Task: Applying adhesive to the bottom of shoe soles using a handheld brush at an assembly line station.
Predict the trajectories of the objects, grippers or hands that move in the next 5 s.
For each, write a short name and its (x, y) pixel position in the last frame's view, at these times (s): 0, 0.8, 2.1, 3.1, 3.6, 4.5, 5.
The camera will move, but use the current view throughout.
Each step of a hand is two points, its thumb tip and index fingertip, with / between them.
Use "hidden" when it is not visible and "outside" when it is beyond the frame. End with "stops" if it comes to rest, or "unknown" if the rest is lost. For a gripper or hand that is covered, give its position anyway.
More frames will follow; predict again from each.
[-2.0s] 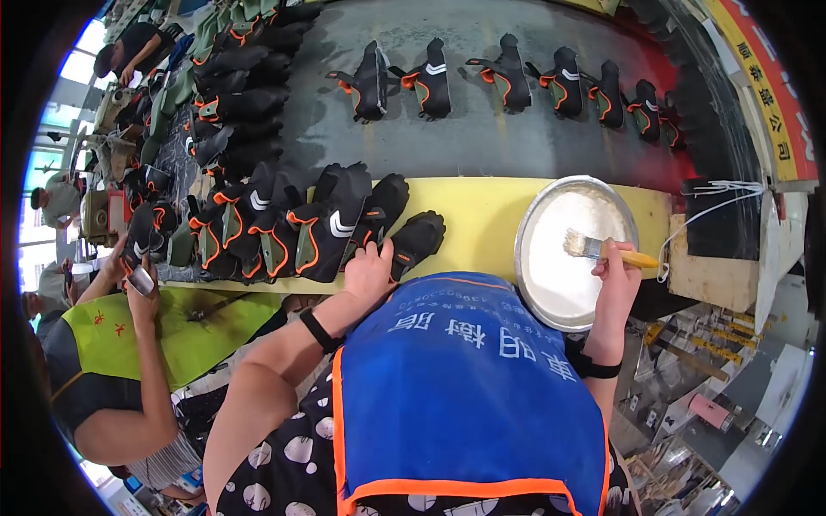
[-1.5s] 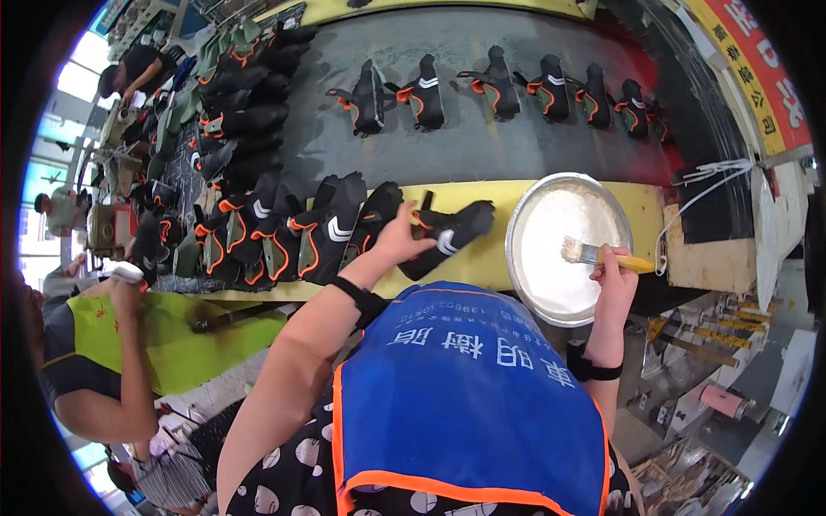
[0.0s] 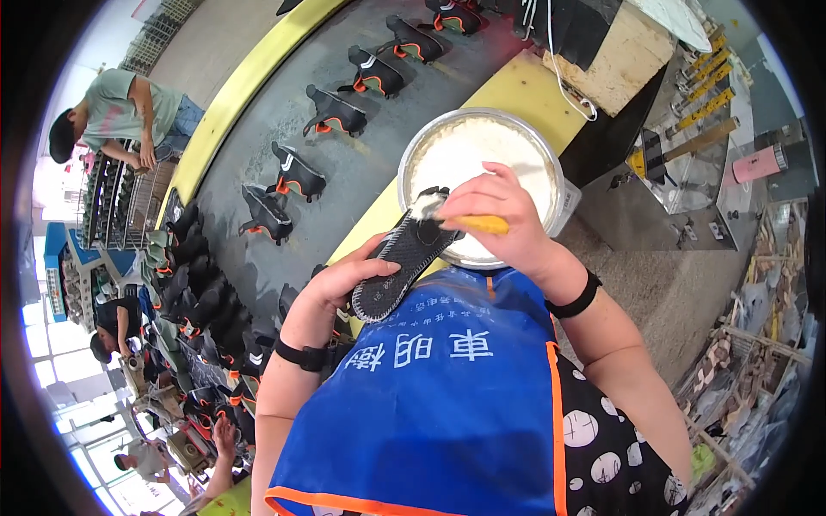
yellow-handled glue brush: (465, 221) (491, 180) (490, 156) (460, 159) (493, 162) (462, 138) (460, 162)
black shoe upper with white chevrons: (403, 255) (404, 259) (401, 248) (366, 265) (269, 250) (266, 228) (266, 228)
left hand: (395, 265)/(404, 242) (384, 276)/(397, 245) (383, 279)/(386, 226) (346, 287)/(363, 249) (266, 254)/(284, 247) (241, 271)/(237, 269) (213, 304)/(211, 299)
right hand: (450, 226)/(450, 216) (474, 184)/(482, 183) (469, 157)/(480, 152) (438, 169)/(444, 161) (484, 158)/(490, 163) (452, 131)/(460, 138) (451, 158)/(457, 159)

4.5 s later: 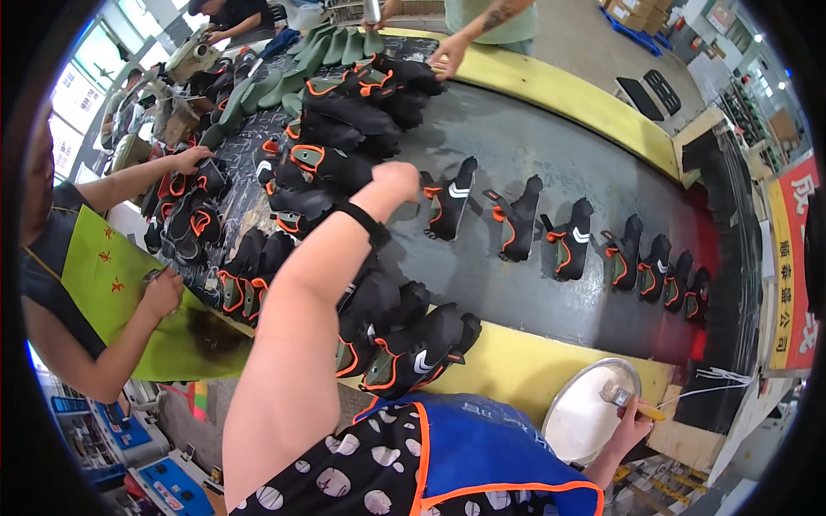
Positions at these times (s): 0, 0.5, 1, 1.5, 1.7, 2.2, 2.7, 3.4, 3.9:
yellow-handled glue brush: (632, 404) (623, 420) (616, 421) (615, 442) (614, 451) (625, 442) (629, 430) stops
black shoe upper with orange trim: (333, 168) (341, 168) (443, 193) (513, 365) (502, 364) stops
left hand: (410, 198)/(404, 185) (339, 160)/(342, 153) (409, 215)/(421, 167) (500, 367)/(496, 345) (500, 345)/(505, 318) outside outside outside outside
right hand: (636, 396)/(630, 401) (625, 413)/(624, 416) (618, 414)/(618, 415) (618, 437)/(614, 437) (617, 445)/(614, 445) (627, 437)/(626, 438) (630, 425)/(629, 424) stops

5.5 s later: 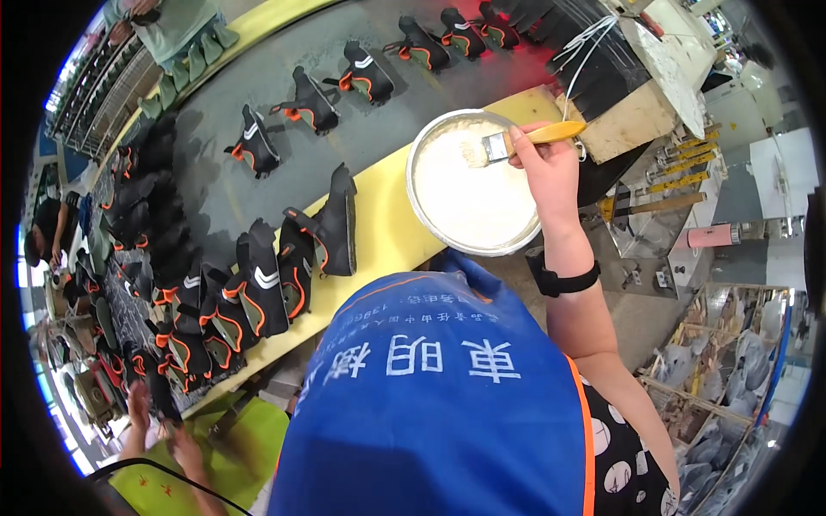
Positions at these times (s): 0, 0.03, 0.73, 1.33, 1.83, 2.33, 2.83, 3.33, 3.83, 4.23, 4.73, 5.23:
yellow-handled glue brush: (521, 141) (523, 140) (531, 136) (521, 165) (511, 160) (544, 175) (518, 169) (487, 182) (544, 172) (533, 175) (495, 176) (499, 163)
black shoe upper with orange trim: (336, 224) (336, 224) (336, 224) (336, 224) (336, 224) (336, 224) (343, 206) (348, 190) (409, 196) (417, 201) (427, 198) (421, 207)
left hand: (207, 508)/(243, 497) (208, 511)/(244, 499) outside/(232, 508) outside/(303, 483) outside/(549, 503) (314, 141)/(334, 118) (361, 244)/(320, 204) (333, 218)/(331, 181) (395, 208)/(399, 184) (406, 216)/(413, 189) (407, 213)/(418, 189) (390, 221)/(408, 193)
right hand: (512, 132)/(514, 133) (515, 132)/(517, 133) (527, 126)/(527, 128) (514, 153)/(514, 157) (507, 149)/(507, 154) (544, 167)/(541, 168) (511, 164)/(512, 165) (480, 182)/(490, 184) (524, 168)/(528, 168) (524, 174)/(528, 174) (482, 179)/(488, 168) (490, 163)/(493, 163)

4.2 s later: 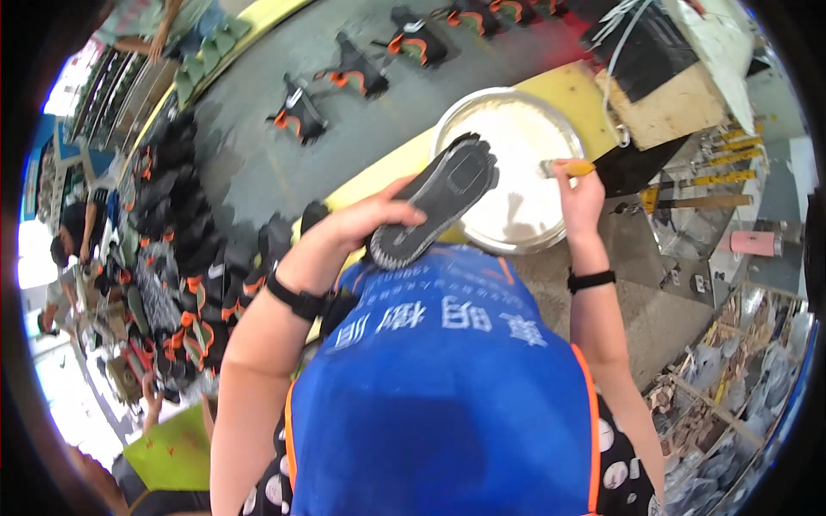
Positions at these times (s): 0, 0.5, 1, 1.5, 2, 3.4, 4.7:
yellow-handled glue brush: (567, 168) (518, 179) (524, 162) (541, 161) (511, 185) (536, 139) (600, 141)
black shoe upper with orange trim: (432, 203) (439, 202) (429, 213) (431, 195) (429, 182) (430, 205) (297, 136)
left hand: (420, 220)/(432, 185) (420, 218)/(437, 185) (401, 227)/(426, 190) (405, 223)/(420, 173) (413, 214)/(416, 153) (401, 219)/(432, 187) (308, 141)/(276, 142)
right hand: (556, 166)/(562, 166) (503, 181)/(509, 170) (513, 162)/(517, 161) (527, 150)/(537, 161) (499, 174)/(507, 185) (525, 142)/(531, 140) (603, 129)/(600, 135)

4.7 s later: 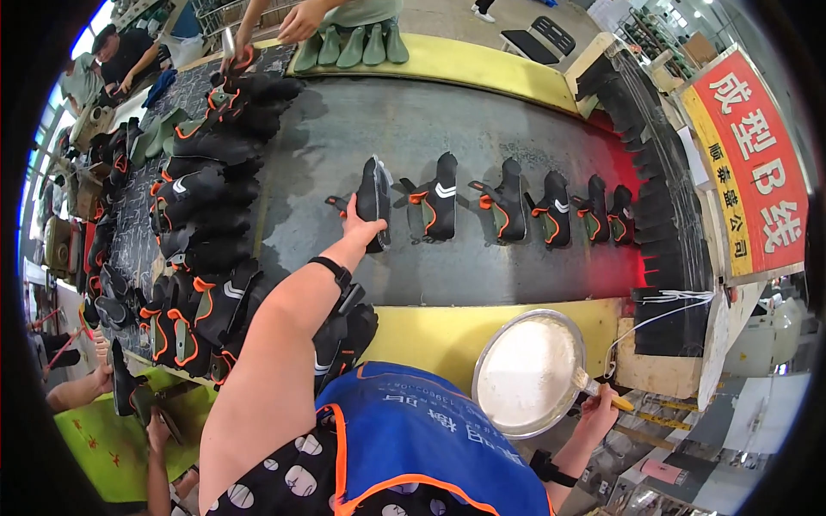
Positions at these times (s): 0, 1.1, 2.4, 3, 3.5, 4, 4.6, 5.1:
yellow-handled glue brush: (601, 392) (596, 358) (595, 358) (588, 321) (577, 377) (549, 383) (556, 428) (563, 411)
black shoe upper with orange trim: (372, 204) (405, 186) stops
black shoe upper with white chevrons: (329, 346) (329, 346) (289, 331) (317, 329) (383, 334) (462, 374) (493, 401) (493, 415)
left hand: (384, 226)/(352, 195) (249, 295)/(239, 283) (325, 371)/(305, 327) (326, 361)/(300, 313) (372, 371)/(399, 340) (451, 389)/(462, 353) (490, 408)/(494, 378) (486, 414)/(490, 391)
right hand: (609, 386)/(604, 388) (599, 348)/(594, 349) (588, 344)/(581, 345) (571, 325)/(583, 309) (572, 373)/(571, 370) (543, 381)/(548, 382) (548, 427)/(557, 423) (557, 410)/(563, 407)

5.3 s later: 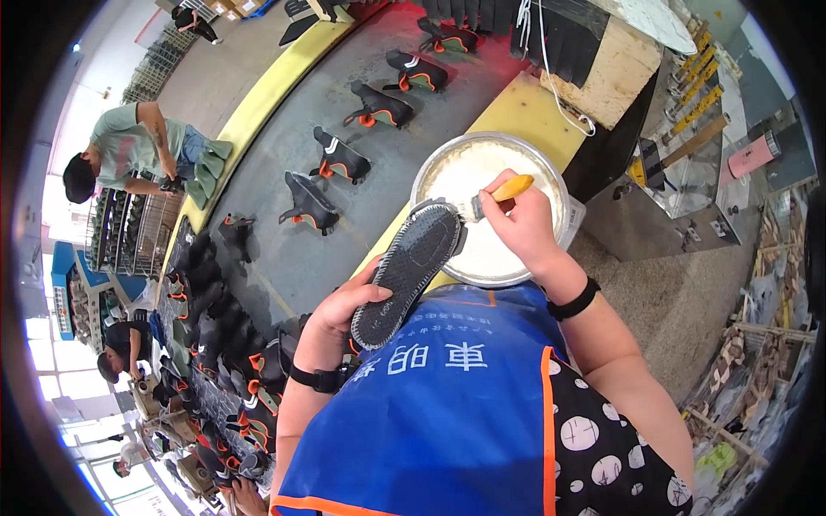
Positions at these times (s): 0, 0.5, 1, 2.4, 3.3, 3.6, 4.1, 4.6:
yellow-handled glue brush: (497, 196) (482, 191) (487, 190) (472, 188) (550, 171) (498, 159) (486, 183) (508, 192)
black shoe upper with white chevrons: (407, 273) (406, 264) (407, 259) (397, 280) (297, 228) stops
black shoe upper with orange trim: (351, 320) (351, 320) (351, 320) (351, 320) (351, 320) (351, 320) (373, 299) (361, 303)
left hand: (386, 291)/(405, 258) (389, 289)/(393, 241) (399, 292)/(385, 228) (374, 289)/(398, 266) (323, 237)/(297, 233) (352, 279)/(346, 290) (384, 315)/(359, 293) (370, 301)/(342, 283)
right hand: (481, 199)/(489, 197) (465, 189)/(478, 196) (466, 192)/(480, 199) (461, 196)/(462, 186) (536, 167)/(538, 169) (488, 157)/(492, 156) (479, 181)/(480, 176) (501, 189)/(501, 186)

